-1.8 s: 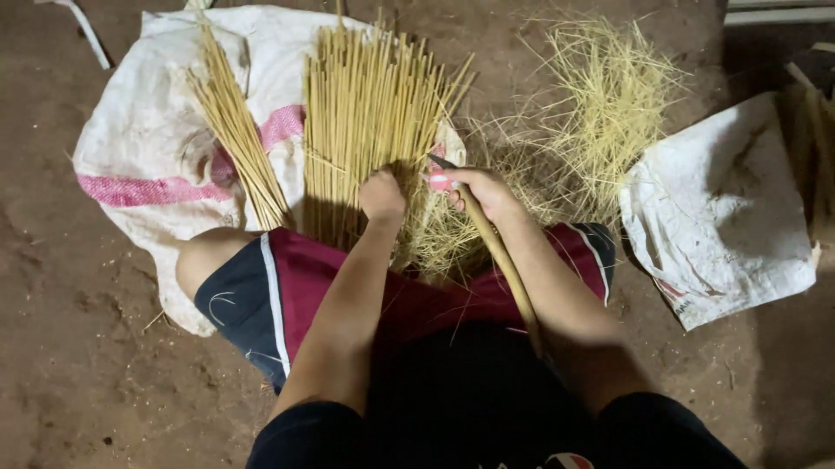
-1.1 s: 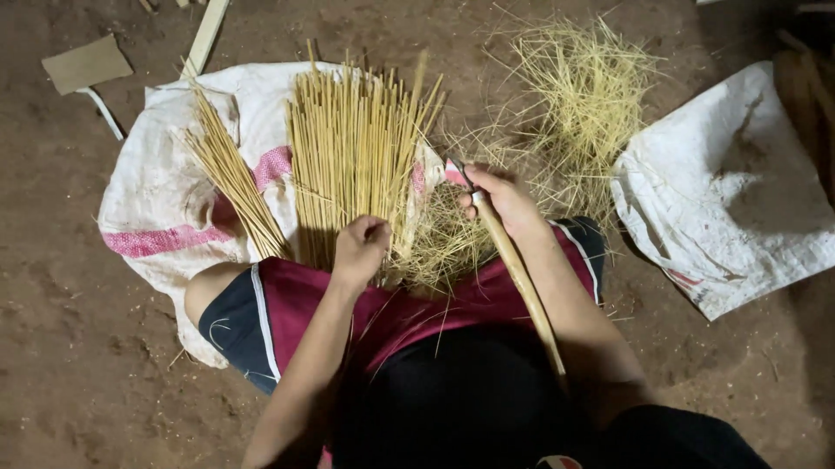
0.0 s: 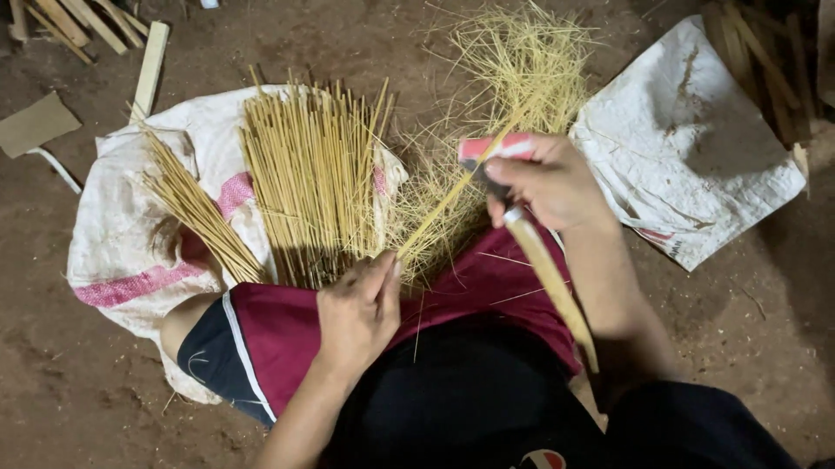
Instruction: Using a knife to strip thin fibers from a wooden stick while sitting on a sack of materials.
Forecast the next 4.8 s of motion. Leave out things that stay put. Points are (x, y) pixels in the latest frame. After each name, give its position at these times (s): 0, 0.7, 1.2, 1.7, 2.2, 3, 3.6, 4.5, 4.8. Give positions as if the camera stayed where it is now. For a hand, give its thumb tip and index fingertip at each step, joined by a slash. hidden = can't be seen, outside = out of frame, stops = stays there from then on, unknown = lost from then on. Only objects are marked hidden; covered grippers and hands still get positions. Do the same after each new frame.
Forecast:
knife with long wooden handle: (543, 264) (548, 263) (590, 229) (525, 281) (548, 257) (553, 254) (610, 215) (560, 249) (576, 240)
thin bamboo stick: (457, 191) (468, 176) (460, 195) (487, 148) (491, 151) (483, 160) (445, 182) (464, 183) (453, 174)
left hand: (393, 268)/(399, 255) (404, 259)/(419, 252) (387, 284)/(398, 275) (410, 251)/(431, 250) (413, 255)/(432, 259) (416, 253)/(440, 265) (383, 278)/(398, 276) (397, 271)/(402, 265) (387, 262)/(391, 259)
right hand: (495, 173)/(484, 156) (495, 175)/(473, 151) (560, 115)/(540, 95) (458, 216)/(433, 209) (497, 177)/(471, 158) (503, 166)/(477, 150) (578, 77)/(564, 57) (509, 163)/(481, 150) (522, 120)/(506, 104)

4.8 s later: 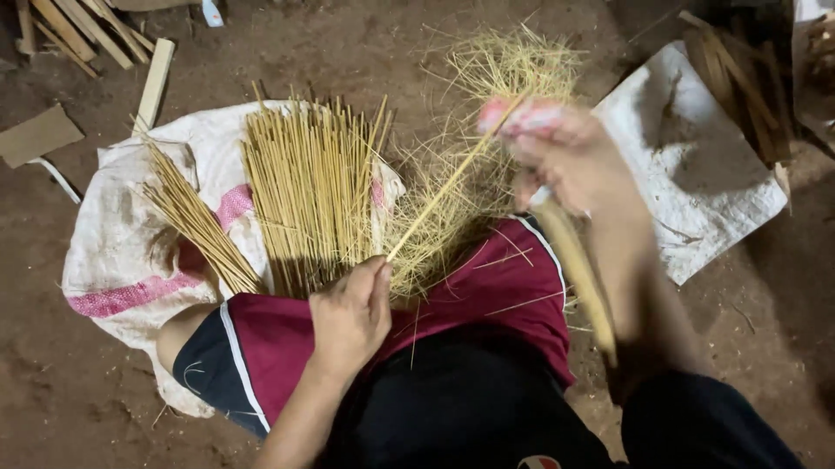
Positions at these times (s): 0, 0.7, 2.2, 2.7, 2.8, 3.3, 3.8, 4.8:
knife with long wooden handle: (569, 248) (578, 232) (587, 237) (570, 239) (598, 223) (580, 240) (536, 276) (565, 252)
thin bamboo stick: (450, 184) (240, 161) (445, 195) (452, 204) (449, 197) (456, 206) (470, 191) (446, 209)
left hand: (385, 269)/(389, 266) (327, 252)/(327, 252) (388, 262)/(386, 259) (393, 268)/(399, 268) (388, 268)/(392, 268) (393, 277)/(400, 277) (406, 267)/(415, 269) (402, 275)/(413, 277)
right hand: (517, 133)/(501, 118) (538, 109)/(517, 111) (556, 111)/(544, 98) (535, 137)/(516, 118) (584, 98)/(569, 79) (550, 129)/(533, 110) (476, 200)/(458, 194) (522, 160)/(505, 133)

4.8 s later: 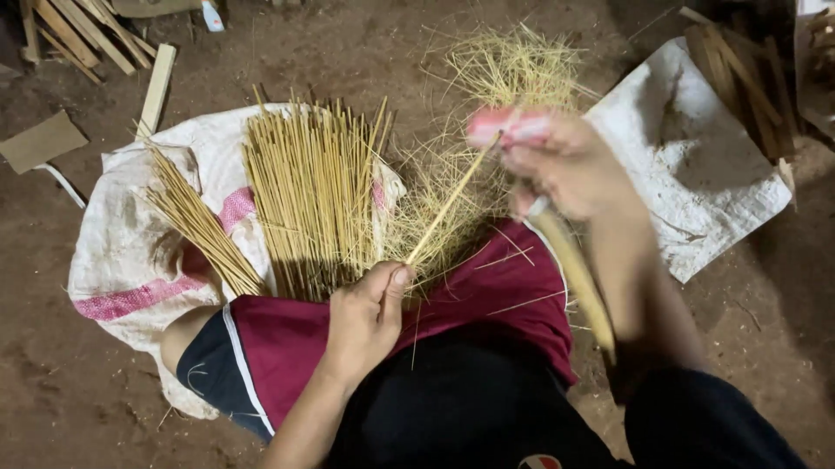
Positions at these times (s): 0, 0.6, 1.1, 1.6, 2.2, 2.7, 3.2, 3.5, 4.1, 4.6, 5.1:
knife with long wooden handle: (565, 250) (534, 276) (560, 259) (555, 261) (592, 236) (512, 275) (567, 250) (519, 297) (543, 269) (567, 260) (562, 257)
thin bamboo stick: (446, 208) (442, 214) (447, 214) (439, 208) (426, 213) (383, 231) (477, 174) (497, 158) (485, 174) (469, 189) (464, 186)
left hand: (403, 275)/(414, 277) (402, 273)/(418, 280) (406, 273)/(410, 271) (396, 267)/(398, 264) (382, 275)/(373, 314) (408, 224)/(427, 214) (395, 248)/(401, 240) (421, 244)/(434, 249) (408, 258)/(415, 253) (408, 262)/(417, 257) (408, 262)/(419, 264)
right hand: (521, 159)/(504, 132) (467, 198)/(435, 186) (507, 171)/(484, 148) (507, 166)/(484, 140) (565, 108)/(546, 93) (459, 183)/(433, 177) (527, 149)/(510, 144) (449, 232)/(423, 221) (492, 193)/(466, 183) (522, 156)/(496, 138) (513, 156)/(486, 139)

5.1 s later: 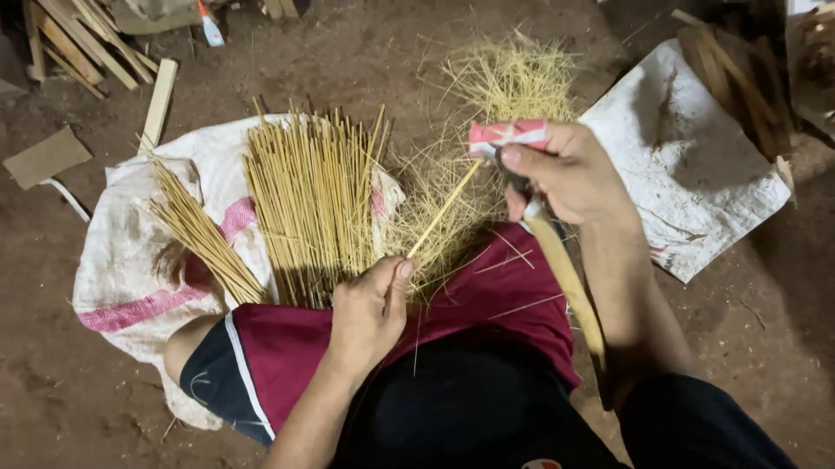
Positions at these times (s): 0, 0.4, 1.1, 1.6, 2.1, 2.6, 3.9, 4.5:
knife with long wooden handle: (557, 255) (557, 250) (584, 232) (504, 306) (515, 285) (546, 262) (339, 266) (378, 247)
thin bamboo stick: (459, 189) (452, 191) (449, 204) (487, 157) (449, 204) (415, 238) (198, 220) hidden
left hand: (406, 265)/(417, 267) (391, 267)/(402, 269) (390, 282)/(396, 285) (402, 259)/(409, 262) (409, 254)/(414, 248) (398, 268)/(397, 261) (236, 258)/(237, 260) (274, 230)/(273, 229)
right hand: (506, 158)/(479, 141) (507, 154)/(480, 135) (542, 115)/(518, 103) (435, 244)/(414, 240) (449, 218)/(425, 215) (486, 173)/(463, 156) (243, 232)/(252, 230) (287, 201)/(296, 203)

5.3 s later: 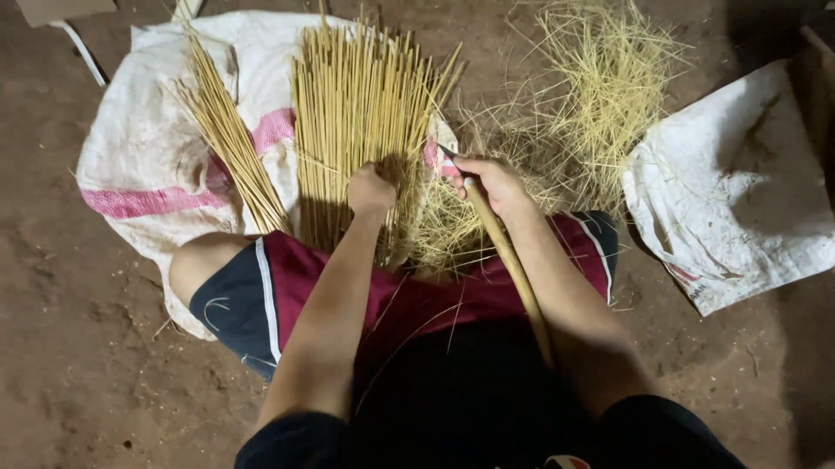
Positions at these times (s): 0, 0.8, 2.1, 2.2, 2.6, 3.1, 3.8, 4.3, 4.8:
knife with long wooden handle: (504, 249) (598, 323) (738, 281) (656, 287) (678, 300) (631, 329) (645, 325) (617, 325) (690, 281)
thin bamboo stick: hidden (583, 159) (514, 195) (536, 172) (602, 186) (595, 177) (593, 193) (589, 184) (358, 49)
left hand: (384, 185)/(381, 184) (488, 234)/(495, 236) (432, 286)/(437, 272) (454, 270)/(460, 274) (486, 269)/(502, 274) (494, 258)/(513, 275) (487, 271)/(494, 270) (488, 262)/(490, 248) (427, 220)/(431, 208)
right hand: (454, 162)/(452, 167) (537, 234)/(516, 220) (773, 142)/(759, 106) (644, 171)/(619, 153) (647, 195)/(629, 179) (575, 235)/(543, 221) (585, 239)/(561, 221) (557, 246)/(529, 221) (695, 171)/(676, 137)

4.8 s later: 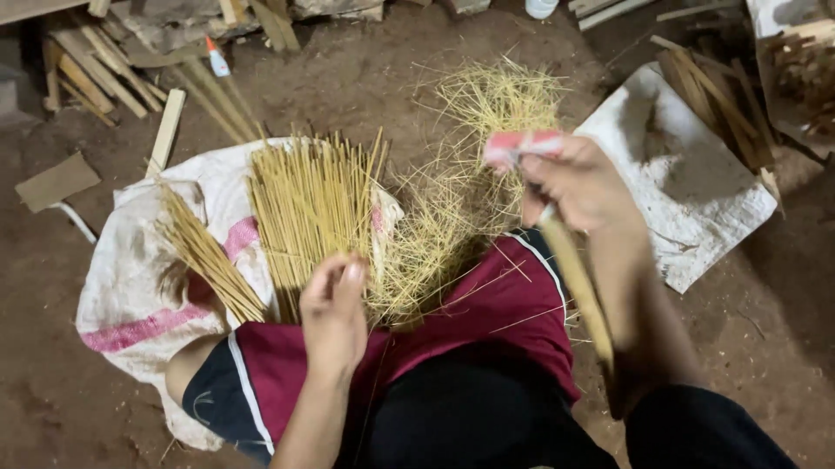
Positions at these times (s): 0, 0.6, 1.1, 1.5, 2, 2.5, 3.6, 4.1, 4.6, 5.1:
knife with long wooden handle: (568, 254) (568, 260) (572, 266) (526, 304) (535, 274) (576, 246) (551, 274) (571, 245) (533, 281) (502, 307)
thin bamboo stick: (261, 156) (465, 188) (468, 215) (460, 198) (441, 220) (435, 227) (449, 231) (447, 223) (443, 228) (310, 258)
left hand: (357, 268)/(356, 258) (401, 245)/(402, 229) (402, 294)/(408, 294) (403, 285)/(409, 286) (386, 307)/(397, 299) (379, 314)/(383, 303) (392, 313)/(409, 311) (386, 309)/(397, 308) (392, 304)/(401, 296) (377, 230)/(384, 214)
right hand: (532, 169)/(511, 150) (520, 162)/(502, 154) (516, 175)/(491, 169) (450, 243)/(423, 227) (465, 200)/(439, 188) (523, 133)/(499, 122) (487, 191)/(464, 191) (523, 135)/(505, 132) (473, 209)/(449, 198) (446, 225)/(421, 221)

